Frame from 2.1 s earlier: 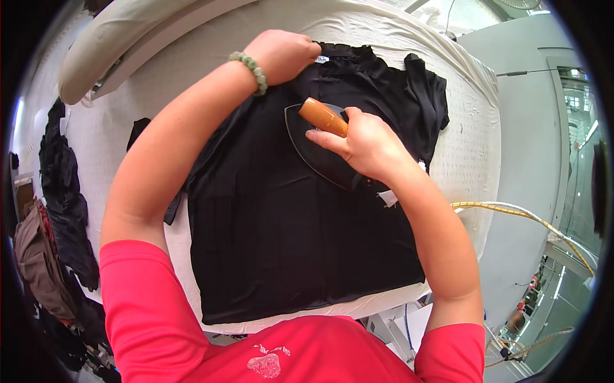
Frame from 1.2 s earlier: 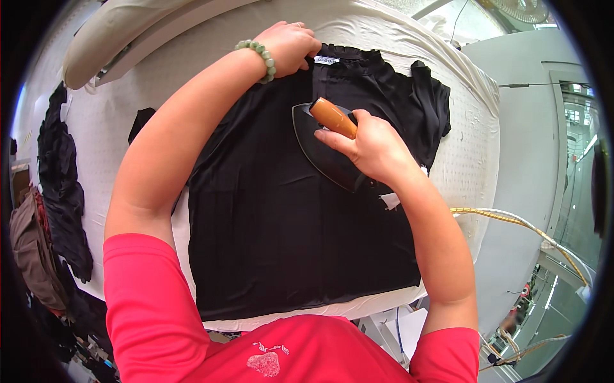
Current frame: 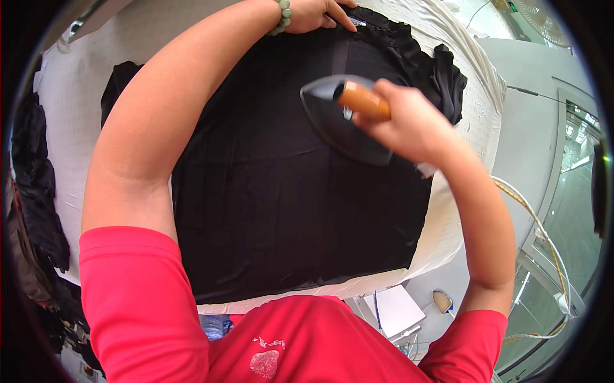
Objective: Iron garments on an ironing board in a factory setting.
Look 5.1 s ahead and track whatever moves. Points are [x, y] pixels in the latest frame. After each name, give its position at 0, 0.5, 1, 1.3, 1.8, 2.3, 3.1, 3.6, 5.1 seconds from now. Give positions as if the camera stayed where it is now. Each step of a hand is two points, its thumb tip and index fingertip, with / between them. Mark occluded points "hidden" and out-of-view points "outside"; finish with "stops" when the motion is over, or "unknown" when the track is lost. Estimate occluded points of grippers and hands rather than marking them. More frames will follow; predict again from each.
steam iron with wooden handle: [353, 115] [366, 165] [355, 119] [338, 176] [322, 264] [351, 245] [436, 227] [445, 244] [445, 244]
black short-sleeved blouse: [299, 158] [299, 158] [299, 158] [299, 158] [299, 158] [299, 158] [304, 146] [306, 150] [318, 165]
left hand: [330, 26]/[349, 29] [330, 21]/[356, 30] [338, 31]/[364, 23] [237, 219]/[249, 194] [243, 252]/[254, 241] [310, 288]/[316, 275] [312, 262]/[309, 258] [301, 255]/[302, 259] [364, 268]/[366, 261]
right hand: [360, 120]/[375, 106] [375, 182]/[391, 146] [368, 120]/[379, 106] [346, 184]/[360, 170] [331, 279]/[335, 269] [354, 249]/[376, 228] [442, 224]/[449, 217] [416, 240]/[413, 244] [385, 262]/[390, 256]

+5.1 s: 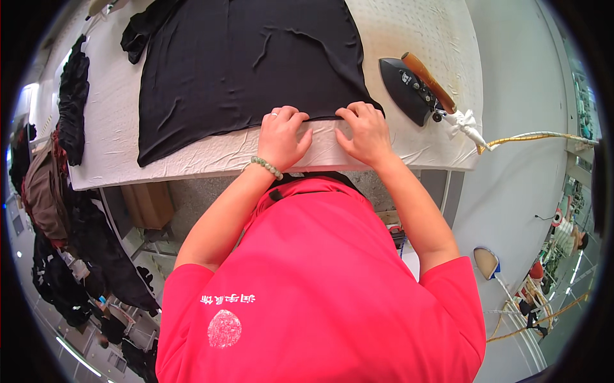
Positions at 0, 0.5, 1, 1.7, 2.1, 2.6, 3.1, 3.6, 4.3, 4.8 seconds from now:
steam iron with wooden handle: [413, 88] [406, 85] [398, 102] [319, 125] [291, 125] [286, 126] [289, 130] [225, 141] [196, 146] [282, 136]
black short-sleeved blouse: [251, 46] [243, 48] [242, 48] [245, 52] [240, 54] [244, 48] [243, 53] [237, 59] [231, 61] [236, 58]
left hand: [308, 130]/[306, 117] [231, 139]/[229, 134] [239, 121]/[241, 128] [239, 121]/[245, 131] [240, 119]/[247, 129] [145, 141]/[140, 149] [136, 120]/[135, 132] [152, 153]/[148, 156] [150, 152]/[142, 150] [152, 148]/[142, 147]
right hand: [340, 128]/[340, 114] [413, 81]/[425, 65] [402, 96]/[414, 90] [323, 125]/[333, 109] [294, 127]/[307, 111] [288, 129]/[298, 109] [297, 134]/[306, 110] [217, 151]/[243, 121] [197, 158]/[206, 141] [284, 141]/[302, 123]

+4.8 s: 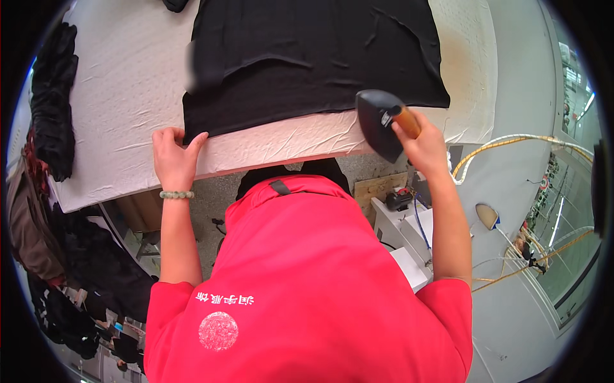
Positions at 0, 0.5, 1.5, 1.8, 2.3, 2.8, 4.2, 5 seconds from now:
steam iron with wooden handle: [386, 122] [341, 126] [357, 113] [413, 116] [426, 129] [415, 132] [406, 116] [393, 116]
black short-sleeved blouse: [312, 27] [317, 27] [324, 33] [321, 30] [332, 25] [330, 29] [329, 29] [334, 26]
left hand: [197, 134]/[179, 133] [186, 131]/[180, 138] [293, 108]/[294, 119] [291, 109]/[294, 120] [331, 111]/[333, 105] [332, 67]/[325, 52] [359, 101]/[359, 114] [320, 114]/[322, 125]
right hand: [395, 128]/[407, 112] [352, 141]/[358, 120] [364, 121]/[371, 103] [421, 117]/[428, 103] [430, 133]/[435, 110] [418, 142]/[422, 114] [410, 118]/[419, 98] [397, 121]/[404, 107]

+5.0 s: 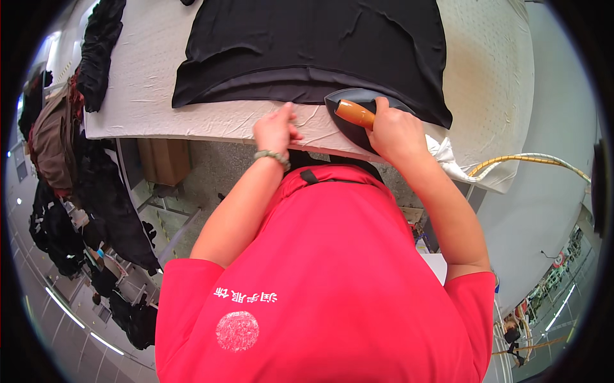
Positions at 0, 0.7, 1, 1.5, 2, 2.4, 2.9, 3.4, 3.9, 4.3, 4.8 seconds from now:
steam iron with wooden handle: [362, 117] [327, 112] [305, 112] [280, 112] [414, 152] [471, 127] [488, 108] stops
black short-sleeved blouse: [315, 21] [306, 20] [296, 21] [305, 22] [300, 11] [326, 13] [336, 13] [357, 23] [359, 14] [359, 14] [377, 22]
left hand: [289, 104]/[293, 117] [233, 91]/[234, 99] [222, 98]/[224, 107] [190, 96]/[179, 92] [251, 84]/[246, 65] [302, 123]/[302, 106] [299, 108]/[302, 95] outside outside outside [436, 15]/[440, 8]
right hand: [370, 125]/[381, 110] [332, 121]/[347, 101] [307, 120]/[327, 101] [281, 124]/[296, 113] [423, 153]/[439, 146] [479, 126]/[486, 123] [455, 122]/[459, 119] [432, 132]/[430, 137] [410, 127]/[410, 133] [417, 128]/[415, 134] [423, 135]/[422, 141]

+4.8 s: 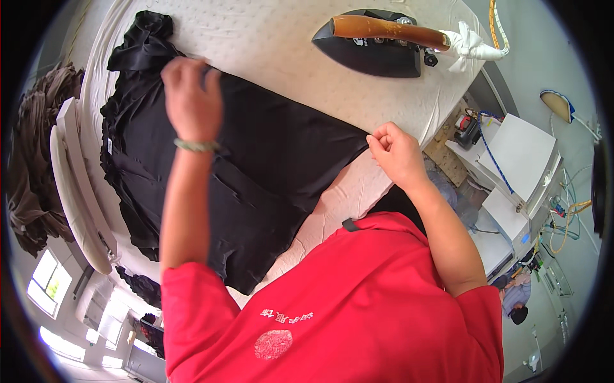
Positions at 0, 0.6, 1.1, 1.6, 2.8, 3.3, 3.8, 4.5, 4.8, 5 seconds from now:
steam iron with wooden handle: [374, 41] [374, 41] [374, 41] [374, 41] [334, 106] [317, 102] [286, 93] [282, 92] [234, 68] [220, 61]
black short-sleeved blouse: [225, 158] [208, 175] [214, 182] [223, 187] [222, 162] [226, 150] [218, 149] [224, 150] [221, 150] [216, 168]
left hand: [218, 69]/[207, 64] [335, 117]/[288, 96] [336, 118]/[290, 97] [352, 125]/[288, 95] [187, 56]/[186, 49] [202, 33]/[192, 35] [195, 36]/[188, 37] [202, 46]/[196, 41] [197, 34]/[189, 30] [166, 45]/[157, 36]
right hand: [372, 137]/[378, 140] [375, 133]/[378, 137] [366, 132]/[372, 122] [385, 76]/[382, 51] [326, 120]/[346, 69] [314, 112]/[334, 68] [285, 104]/[303, 63] [281, 102]/[299, 58] [228, 63]/[252, 41] [209, 53]/[241, 48]

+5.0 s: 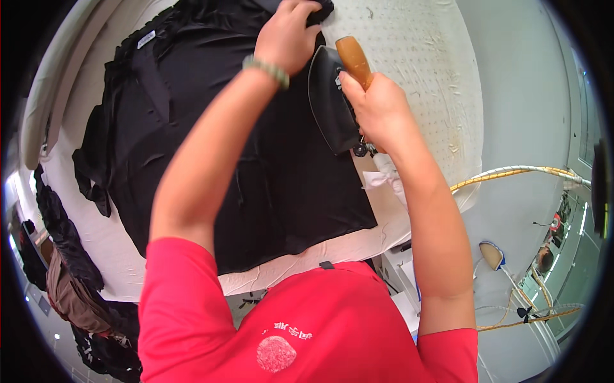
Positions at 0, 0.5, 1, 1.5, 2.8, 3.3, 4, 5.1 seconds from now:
steam iron with wooden handle: [341, 94] [347, 108] [378, 209] [408, 196] [398, 148] stops
black short-sleeved blouse: [240, 144] [240, 144] [240, 144] [216, 170] [212, 171] [218, 173] [213, 156] [225, 171]
left hand: [314, 27]/[319, 13] [358, 236]/[366, 216] [334, 235]/[334, 222] [338, 207]/[339, 199] [322, 236]/[316, 238] [358, 234]/[355, 233] [311, 138]/[311, 115] [263, 82]/[259, 77]
right hand: [344, 80]/[358, 99] [339, 68]/[360, 103] [375, 203]/[386, 199] [413, 197]/[421, 172] [354, 175]/[327, 172] [359, 180]/[353, 173] [361, 209]/[363, 206] [346, 238]/[345, 234]

